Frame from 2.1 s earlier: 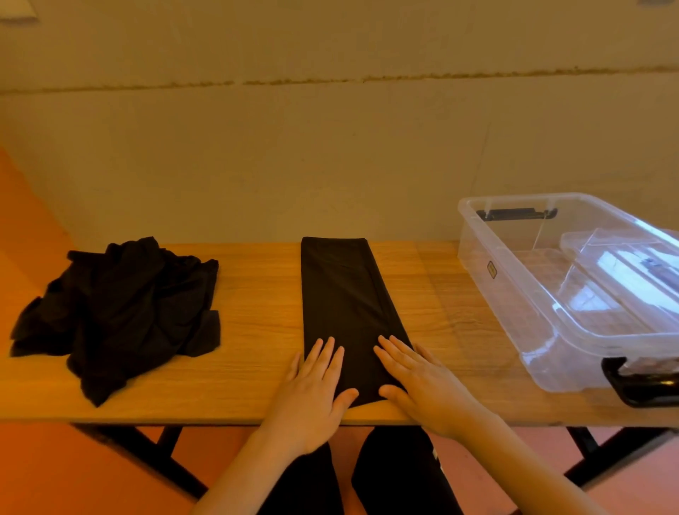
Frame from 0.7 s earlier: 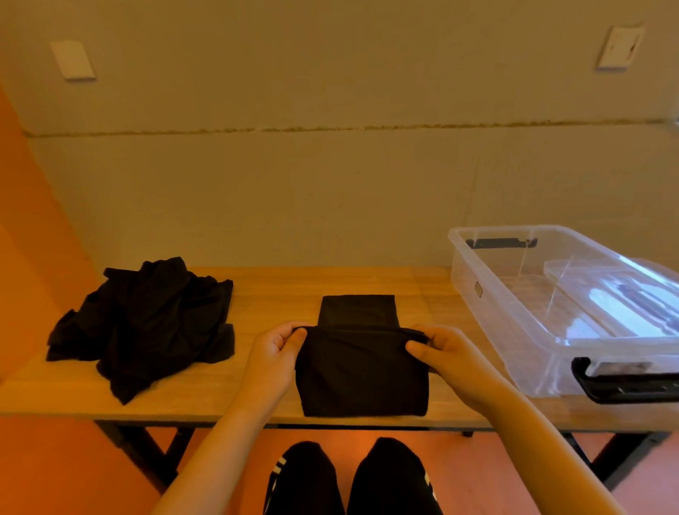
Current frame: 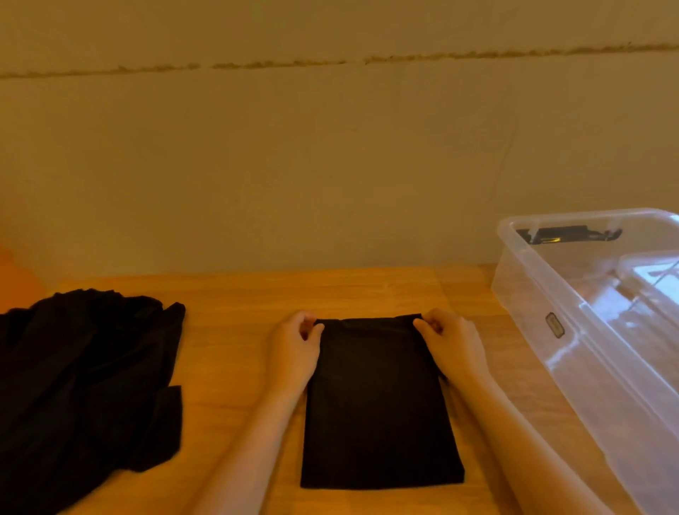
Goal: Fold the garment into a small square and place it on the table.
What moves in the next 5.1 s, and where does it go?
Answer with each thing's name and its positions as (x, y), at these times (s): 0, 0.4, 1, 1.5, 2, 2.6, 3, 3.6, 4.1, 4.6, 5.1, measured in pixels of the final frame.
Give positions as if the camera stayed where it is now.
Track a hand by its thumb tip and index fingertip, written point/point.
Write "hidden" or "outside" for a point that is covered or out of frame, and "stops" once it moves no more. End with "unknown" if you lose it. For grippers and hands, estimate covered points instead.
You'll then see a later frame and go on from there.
black garment: (379, 401) (383, 412) outside outside outside (391, 445) (383, 463) (394, 502) outside outside outside
left hand: (318, 319)/(318, 314) (316, 325)/(314, 309) (378, 507)/(347, 410) outside/(361, 469) (321, 365)/(333, 382) (316, 357)/(309, 355) (369, 391)/(353, 349) (363, 406)/(350, 357) (345, 379)/(327, 375) (387, 395)/(378, 376) (426, 342)/(428, 338)
right hand: (415, 318)/(416, 328) (425, 316)/(423, 313) outside/(395, 416) outside/(423, 474) (431, 357)/(415, 359) (420, 352)/(417, 344) (383, 410)/(367, 348) (382, 384)/(383, 338) (418, 399)/(418, 365) (415, 422)/(432, 363) (433, 395)/(419, 380)

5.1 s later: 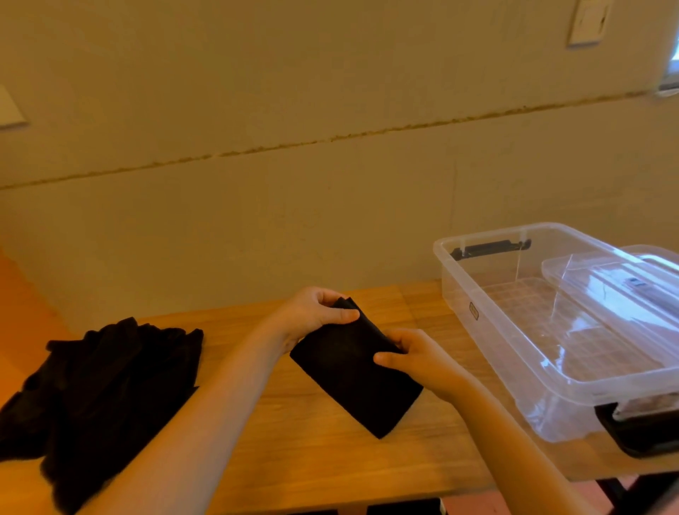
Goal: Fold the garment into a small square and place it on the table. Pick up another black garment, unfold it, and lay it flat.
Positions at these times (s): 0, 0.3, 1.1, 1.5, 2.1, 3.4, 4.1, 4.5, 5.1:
black garment: (356, 367) (368, 359) (421, 313) (421, 307) (415, 294) stops
black sleeveless shirt: hidden hidden hidden hidden hidden (109, 342) (97, 326) (79, 287) (244, 204)
left hand: (360, 316)/(361, 314) (374, 304)/(365, 302) (411, 333)/(397, 309) (414, 336)/(397, 312) (97, 381)/(68, 360) (79, 246)/(82, 254) (50, 230)/(50, 244) (38, 173)/(50, 195) (93, 93)/(117, 120)
right hand: (373, 356)/(364, 348) (392, 362)/(383, 355) (422, 332)/(427, 311) (424, 323)/(430, 305) (167, 380)/(170, 343) (162, 252)/(176, 268) (95, 218)/(95, 234) (81, 153)/(58, 148) (283, 25)/(288, 38)

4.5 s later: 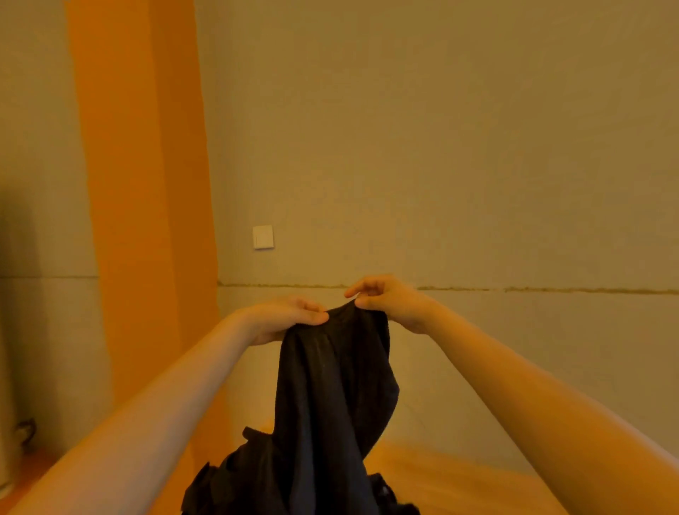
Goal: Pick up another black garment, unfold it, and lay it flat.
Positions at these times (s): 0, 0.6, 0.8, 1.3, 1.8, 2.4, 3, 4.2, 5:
black sleeveless shirt: (331, 409) (473, 369) (512, 352) (539, 418) (527, 407) (515, 415) (518, 422) (501, 373) (534, 376)
left hand: (341, 320)/(330, 329) (396, 277)/(385, 284) (391, 237)/(394, 247) (438, 259)/(436, 264) (508, 272)/(522, 285) (495, 270)/(501, 280) (474, 260)/(471, 278) (373, 231)/(369, 234) (372, 214)/(380, 205)
right hand: (354, 302)/(345, 299) (525, 229)/(529, 237) (600, 216)/(607, 224) (557, 253)/(567, 264) (534, 303)/(536, 308) (505, 319)/(489, 312) (519, 329)/(515, 335) outside/(678, 234) outside

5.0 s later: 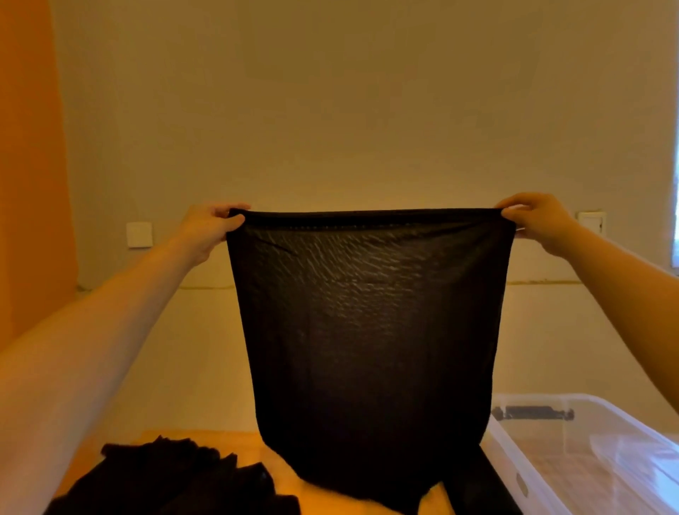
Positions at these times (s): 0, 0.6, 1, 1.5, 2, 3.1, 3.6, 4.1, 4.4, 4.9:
black sleeveless shirt: (371, 350) (370, 359) (349, 331) (371, 329) (366, 315) (385, 315) (366, 333) (363, 276) (361, 279) outside
left hand: (243, 215)/(250, 208) (237, 227)/(246, 226) (231, 190)/(219, 194) (233, 184)/(232, 183) (220, 162)/(220, 161) (197, 105)/(202, 104) (247, 226)/(247, 225) (256, 180)/(258, 176) (232, 223)/(243, 223) outside
right hand: (503, 211)/(495, 209) (490, 228)/(485, 230) (487, 196)/(485, 200) (518, 180)/(514, 181) (514, 149)/(512, 152) (607, 108)/(597, 115) (485, 224)/(483, 230) (474, 173)/(470, 175) (491, 207)/(484, 210) outside

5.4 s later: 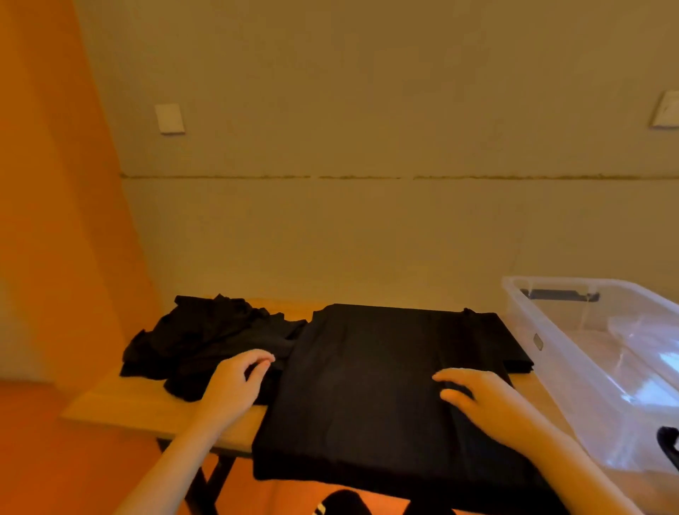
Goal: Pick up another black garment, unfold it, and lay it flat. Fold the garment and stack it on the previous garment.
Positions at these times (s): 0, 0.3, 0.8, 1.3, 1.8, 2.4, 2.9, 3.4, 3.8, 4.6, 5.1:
black sleeveless shirt: (387, 398) (387, 398) (387, 398) (387, 398) (387, 398) (398, 398) (375, 385) (372, 397) (372, 397) (372, 397) (374, 388)
left hand: (268, 358)/(280, 357) (299, 323)/(289, 301) (272, 321)/(275, 315) (279, 322)/(276, 304) (337, 372)/(330, 348) (357, 331)/(349, 313) (338, 315)/(330, 303) (321, 331)/(311, 312) (290, 352)/(282, 331) (304, 397)/(292, 372) (248, 458)/(232, 448)
right hand: (435, 387)/(427, 366) (366, 384)/(362, 354) (368, 384)/(361, 356) (368, 381)/(361, 354) (410, 361)/(416, 337) (464, 328)/(478, 324) (405, 320)/(417, 308) (381, 338)/(389, 319) (381, 340)/(389, 322) (419, 400)/(424, 369) (503, 487)/(506, 451)

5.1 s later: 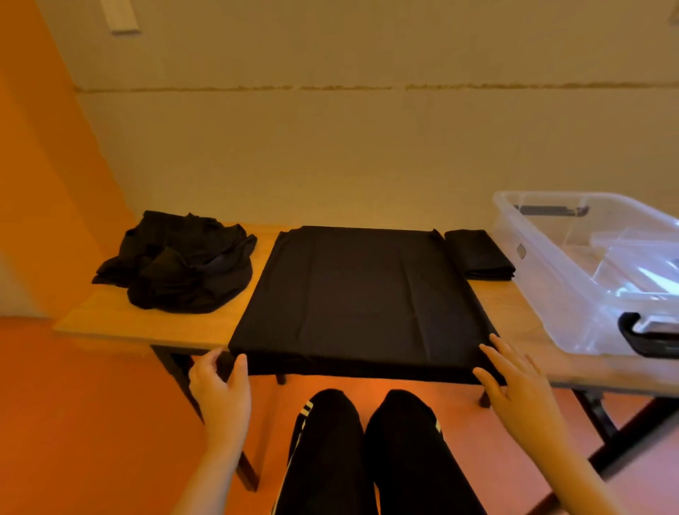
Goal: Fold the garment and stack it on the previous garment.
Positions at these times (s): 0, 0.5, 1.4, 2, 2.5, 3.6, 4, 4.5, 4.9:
black sleeveless shirt: (361, 302) (365, 303) (362, 304) (360, 266) (361, 295) (362, 304) (350, 318) (348, 329) (359, 332)
left hand: (240, 356)/(225, 349) (236, 361)/(227, 357) (233, 384)/(244, 376) (200, 276)/(213, 275) (140, 266)/(155, 259) (308, 229)/(298, 216) (311, 265)/(299, 247) (335, 256)/(327, 240) (296, 245)/(284, 235)
right hand: (475, 370)/(480, 343) (484, 369)/(484, 377) (518, 362)/(504, 348) (531, 281)/(524, 276) (591, 266)/(583, 259) (407, 224)/(413, 210) (399, 257)/(402, 254) (358, 257)/(361, 239) (400, 247)/(407, 234)

